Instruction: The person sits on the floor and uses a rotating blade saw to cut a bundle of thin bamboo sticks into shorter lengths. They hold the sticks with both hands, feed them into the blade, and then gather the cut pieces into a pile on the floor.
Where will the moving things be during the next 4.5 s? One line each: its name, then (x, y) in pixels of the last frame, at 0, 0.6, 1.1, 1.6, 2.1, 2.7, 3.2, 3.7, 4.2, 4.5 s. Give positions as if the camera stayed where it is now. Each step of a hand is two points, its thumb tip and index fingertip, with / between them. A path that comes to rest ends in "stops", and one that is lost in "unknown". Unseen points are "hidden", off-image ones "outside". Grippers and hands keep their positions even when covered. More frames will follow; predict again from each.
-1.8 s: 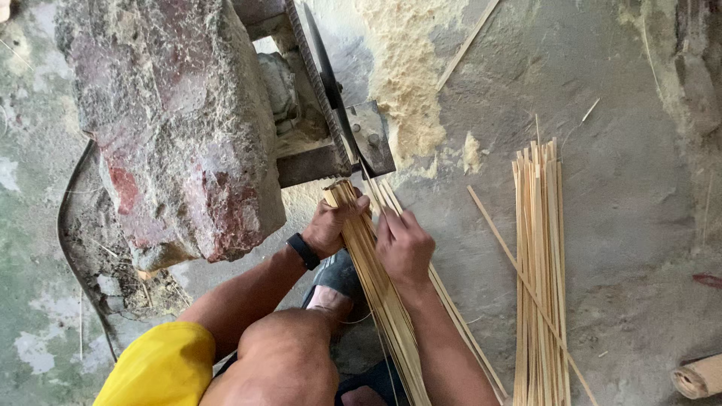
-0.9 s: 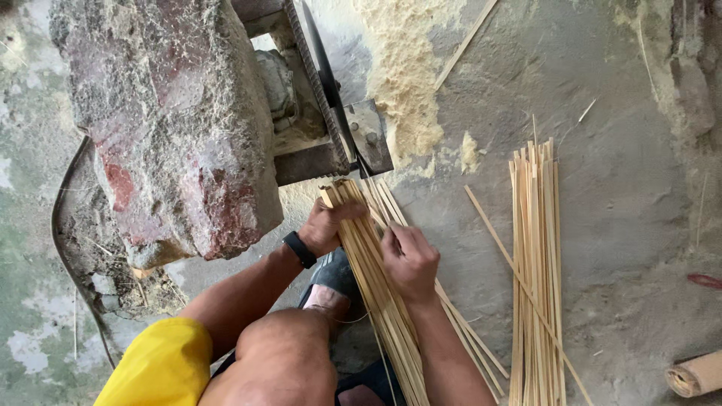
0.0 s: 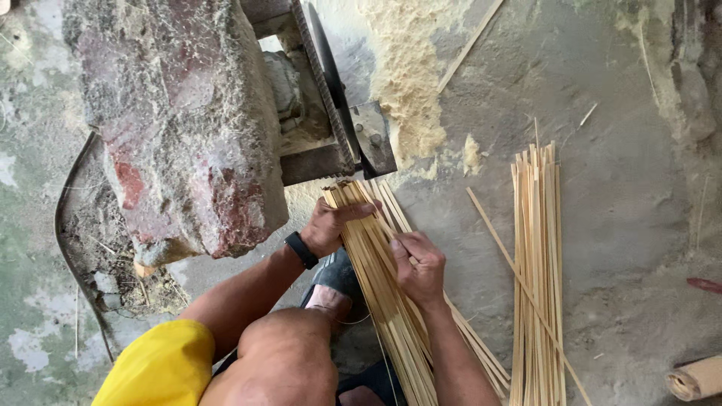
right hand: (394, 239)/(391, 233) (378, 201)/(380, 192) (388, 219)/(388, 209) (397, 243)/(399, 229) (381, 208)/(381, 204) (377, 205)/(377, 196) (387, 246)/(389, 236) (394, 222)/(396, 218) (392, 218)/(393, 211) (391, 226)/(391, 216)

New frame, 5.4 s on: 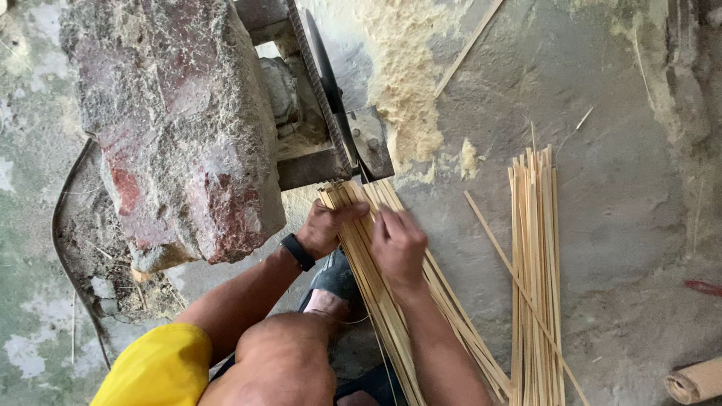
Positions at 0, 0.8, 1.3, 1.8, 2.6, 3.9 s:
right hand: (379, 212)/(379, 206) (378, 203)/(377, 202) (392, 236)/(391, 233) (390, 226)/(393, 220) (393, 243)/(404, 228) (389, 218)/(389, 215)

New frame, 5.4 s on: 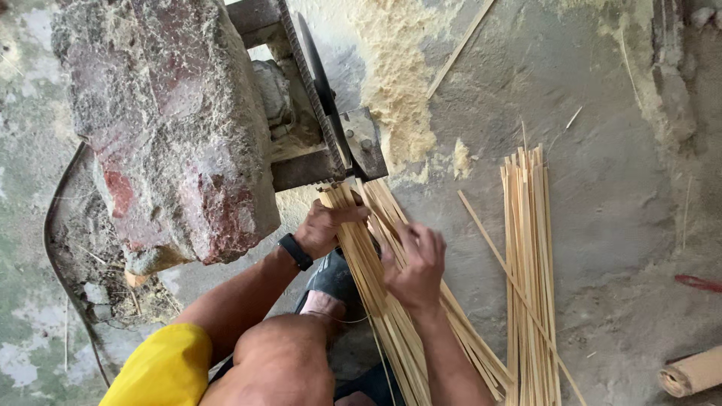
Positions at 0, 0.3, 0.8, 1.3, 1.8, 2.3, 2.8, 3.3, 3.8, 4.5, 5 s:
right hand: (389, 241)/(400, 228) (373, 213)/(374, 207) (382, 243)/(381, 242) (380, 214)/(378, 206) (384, 234)/(382, 229) (397, 240)/(396, 235) (371, 199)/(371, 197) (382, 242)/(382, 241) (385, 236)/(380, 238) (386, 242)/(393, 234) (370, 207)/(372, 200)

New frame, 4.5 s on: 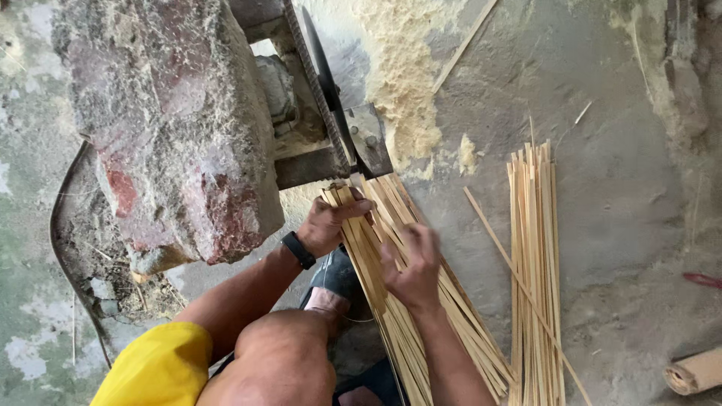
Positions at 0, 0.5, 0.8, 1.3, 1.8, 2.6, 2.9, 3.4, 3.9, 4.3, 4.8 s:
left hand: (365, 205)/(365, 202) (357, 208)/(362, 203) (366, 210)/(366, 202) (355, 211)/(358, 196) (368, 208)/(368, 200) (346, 208)/(367, 207) (365, 207)/(367, 204) (365, 208)/(363, 213) (358, 204)/(361, 202) stops
right hand: (390, 239)/(398, 231) (374, 203)/(376, 197) (382, 248)/(386, 239) (370, 201)/(372, 195) (387, 239)/(386, 233) (387, 218)/(385, 215) (390, 233)/(387, 229) (396, 228)/(395, 218) (383, 215)/(384, 211) (384, 229)/(389, 218) (373, 202)/(374, 193)

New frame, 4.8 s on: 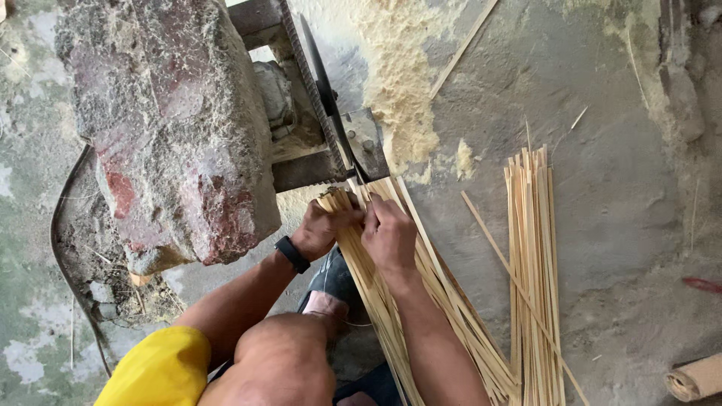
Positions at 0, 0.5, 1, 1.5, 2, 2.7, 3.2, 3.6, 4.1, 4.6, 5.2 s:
left hand: (355, 214)/(358, 209) (356, 216)/(360, 203) (359, 218)/(365, 207) (368, 217)/(373, 211) (357, 201)/(360, 195) (357, 215)/(370, 210) (359, 208)/(362, 202) (355, 212)/(359, 205) (357, 214)/(362, 209) (362, 207)/(364, 206) (351, 206)/(354, 202)
right hand: (371, 206)/(372, 197) (378, 220)/(379, 215) (379, 254)/(390, 233) (385, 246)/(388, 242) (371, 197)/(373, 196) (367, 207)/(369, 200) (383, 236)/(382, 231) (378, 217)/(378, 212) (391, 235)/(391, 234) (389, 233)/(393, 223) (389, 230)/(389, 224)

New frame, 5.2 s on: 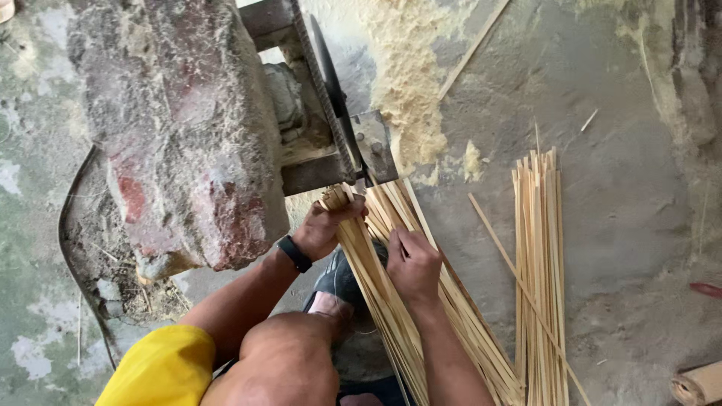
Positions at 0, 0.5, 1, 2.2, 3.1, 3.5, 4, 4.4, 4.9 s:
left hand: (357, 206)/(360, 203) (367, 204)/(367, 204) (358, 213)/(370, 211) (353, 207)/(365, 203) (359, 205)/(365, 208) (359, 201)/(362, 207) (332, 230)/(367, 224) (366, 214)/(372, 207) (361, 207)/(364, 206)
right hand: (395, 231)/(395, 224) (392, 233)/(395, 220) (375, 200)/(377, 195) (390, 227)/(388, 220) (377, 203)/(376, 198) (386, 244)/(399, 242) (380, 255)/(382, 251) (389, 249)/(390, 241) (372, 199)/(374, 196)

